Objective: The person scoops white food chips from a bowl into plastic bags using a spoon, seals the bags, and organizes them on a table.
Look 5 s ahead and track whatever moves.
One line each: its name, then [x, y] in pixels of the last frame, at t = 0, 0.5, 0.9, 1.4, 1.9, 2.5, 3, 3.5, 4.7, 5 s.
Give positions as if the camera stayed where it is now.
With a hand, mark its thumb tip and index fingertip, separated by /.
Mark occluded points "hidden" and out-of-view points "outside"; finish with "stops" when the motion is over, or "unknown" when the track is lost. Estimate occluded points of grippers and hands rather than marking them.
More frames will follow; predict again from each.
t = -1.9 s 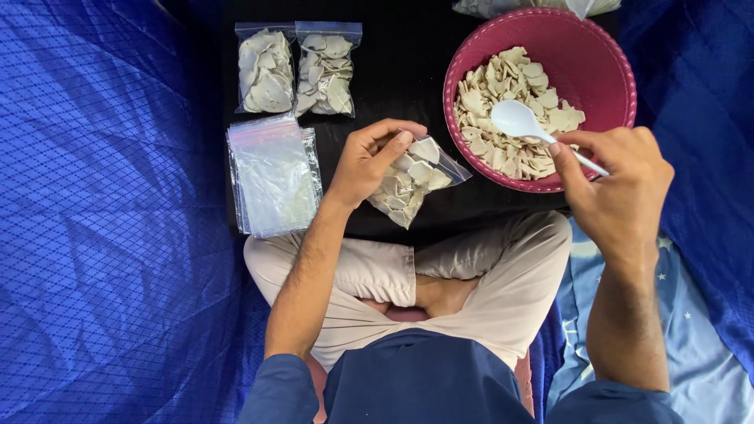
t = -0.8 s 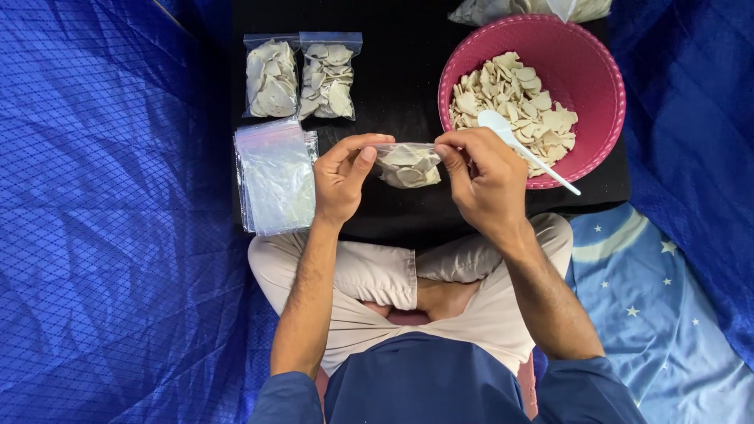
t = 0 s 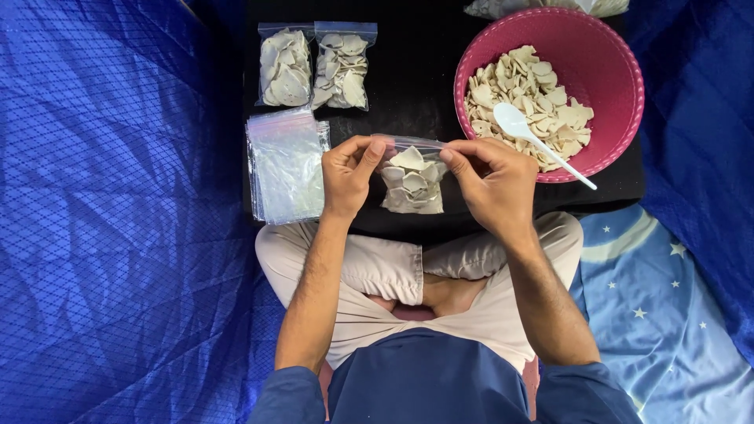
zip bag filled with white chips: [412, 177] [401, 173] [406, 172] [405, 172] [411, 177] [409, 181] [411, 181] [413, 185] [395, 167] [388, 147]
left hand: [384, 142]/[393, 145] [369, 139]/[380, 141] [392, 152]/[391, 145] [387, 148]/[392, 149] [406, 155]/[402, 154] [408, 157]/[404, 157] [412, 164]/[406, 158] [415, 165]/[409, 163] [366, 144]/[384, 130] [357, 140]/[357, 131]
right hand: [444, 150]/[444, 149] [435, 147]/[433, 150] [440, 147]/[436, 151] [421, 156]/[424, 150] [428, 157]/[427, 159] [419, 162]/[418, 163] [431, 164]/[431, 162] [430, 166]/[437, 168] [406, 188]/[414, 143] [395, 178]/[427, 115]

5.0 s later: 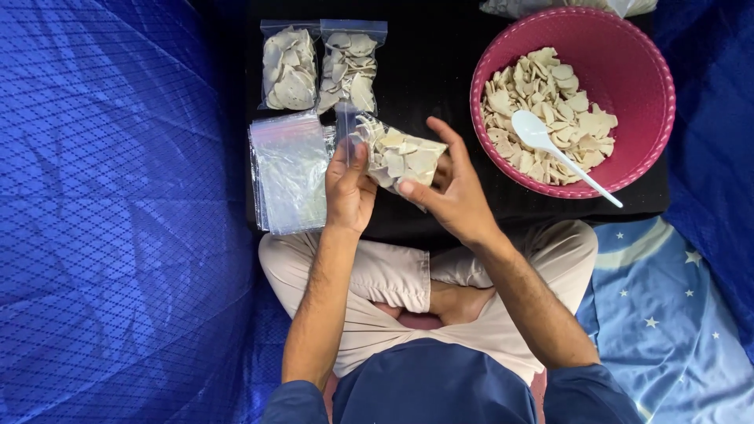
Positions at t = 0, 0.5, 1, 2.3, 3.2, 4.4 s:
zip bag filled with white chips: [392, 153] [413, 141] [417, 141] [419, 159] [426, 151] [422, 146]
left hand: [361, 145]/[360, 136] [384, 168]/[381, 135] [417, 182]/[396, 145] [413, 181]/[402, 151] [416, 185]/[402, 154] [410, 181]/[401, 159]
right hand: [400, 187]/[433, 121] [416, 155]/[433, 110] [425, 141]/[441, 98] [425, 146]/[429, 122] [435, 136]/[435, 113] [442, 133]/[445, 110]

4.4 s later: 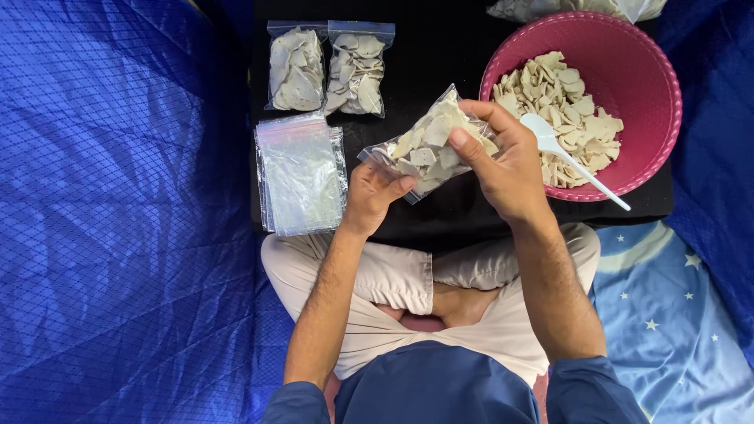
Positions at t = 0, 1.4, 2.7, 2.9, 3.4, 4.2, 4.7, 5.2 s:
zip bag filled with white chips: [429, 146] [415, 167] [384, 166] [364, 158] [292, 52] [279, 43] [281, 47] [273, 46]
zip bag filled with white chips: [357, 69] [357, 69] [357, 69] [357, 69] [357, 69] [357, 49] [345, 50] [336, 47]
left hand: [415, 181]/[406, 159] [395, 193]/[388, 137] [392, 205]/[375, 165] [365, 199]/[340, 151] [285, 96]/[261, 63] [290, 66]/[273, 30] [281, 59]/[253, 40] [271, 51]/[250, 25]
right hand: [451, 133]/[454, 110] [427, 180]/[446, 139] [392, 183]/[395, 158] [373, 171]/[379, 161] [301, 60]/[316, 48] [362, 38]/[381, 12] [350, 32]/[356, 8] [302, 62]/[300, 37]

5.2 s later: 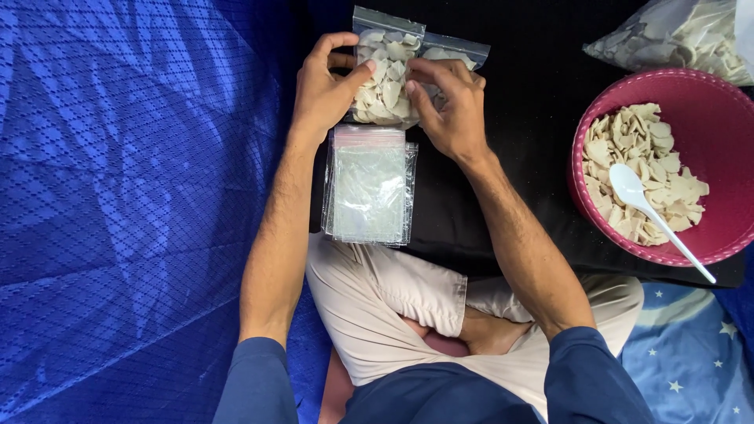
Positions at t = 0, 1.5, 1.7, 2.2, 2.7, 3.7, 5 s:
zip bag filled with white chips: [383, 68] [387, 73] [390, 70] [389, 70] [387, 69] [375, 88] [375, 88]
zip bag filled with white chips: [447, 82] [439, 86] [440, 85] [445, 84] [443, 83] [434, 101] [434, 101]
left hand: [372, 69]/[356, 40] [447, 108]/[420, 42] [449, 109]/[424, 43] [431, 109]/[395, 45] [430, 111]/[396, 60] [424, 237]/[399, 186] [402, 251]/[397, 227]
right hand: [406, 89]/[410, 65] [456, 63]/[456, 49] [456, 66]/[457, 51] [420, 83]/[441, 43] [419, 86]/[429, 61] [450, 208]/[460, 182] [403, 251]/[400, 235]

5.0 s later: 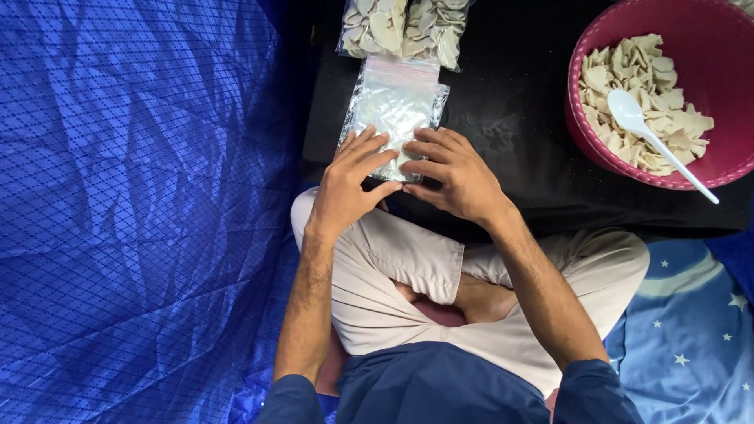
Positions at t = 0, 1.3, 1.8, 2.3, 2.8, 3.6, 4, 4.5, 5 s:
empty clear zip bag: [396, 120] [396, 120] [396, 120] [396, 120] [396, 120] [398, 119] [402, 121] [393, 108] [340, 69]
left hand: [405, 184]/[398, 155] [401, 178]/[393, 151] [401, 162]/[388, 161] [417, 122]/[413, 103] [443, 84]/[430, 72] [433, 93]/[429, 71] [425, 88]/[418, 66] [367, 78]/[356, 55] [277, 58]/[266, 38]
right hand: [406, 186]/[402, 165] [401, 152]/[403, 152] [427, 128]/[429, 120] [423, 140]/[430, 111] [426, 142]/[437, 114] [437, 132]/[439, 111] [434, 103]/[432, 82] [404, 130]/[412, 102] [401, 194]/[403, 134]

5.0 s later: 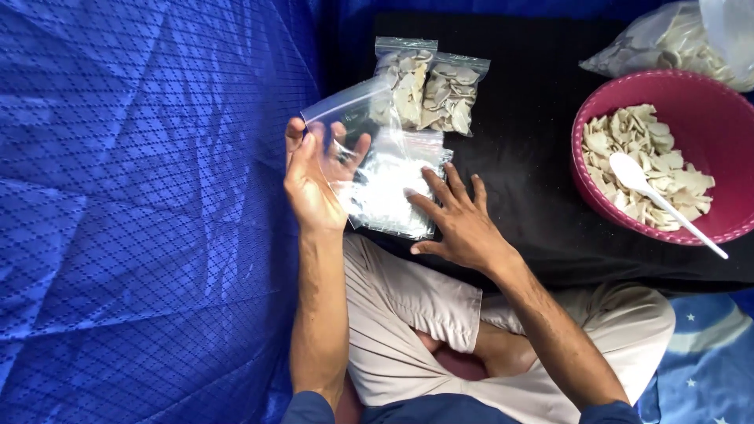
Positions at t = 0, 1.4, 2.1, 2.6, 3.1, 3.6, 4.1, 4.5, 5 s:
empty clear zip bag: [363, 147] [473, 167] [460, 180] [472, 180] [483, 185] [476, 162] [467, 159] [469, 163] [458, 158]
left hand: [307, 137]/[298, 121] [436, 150]/[429, 136] [414, 152]/[402, 142] [428, 164]/[416, 146] [432, 171]/[446, 173] [437, 173]/[436, 172] [460, 187]/[455, 182] [458, 192]/[457, 185] [455, 196]/[452, 189]
right hand: [412, 253]/[412, 197] [520, 167]/[508, 189] [489, 213]/[509, 164] [508, 191]/[515, 173] [536, 178]/[518, 197] [499, 199]/[516, 186] [458, 198]/[472, 178] [471, 193]/[476, 180] [467, 199]/[463, 186]

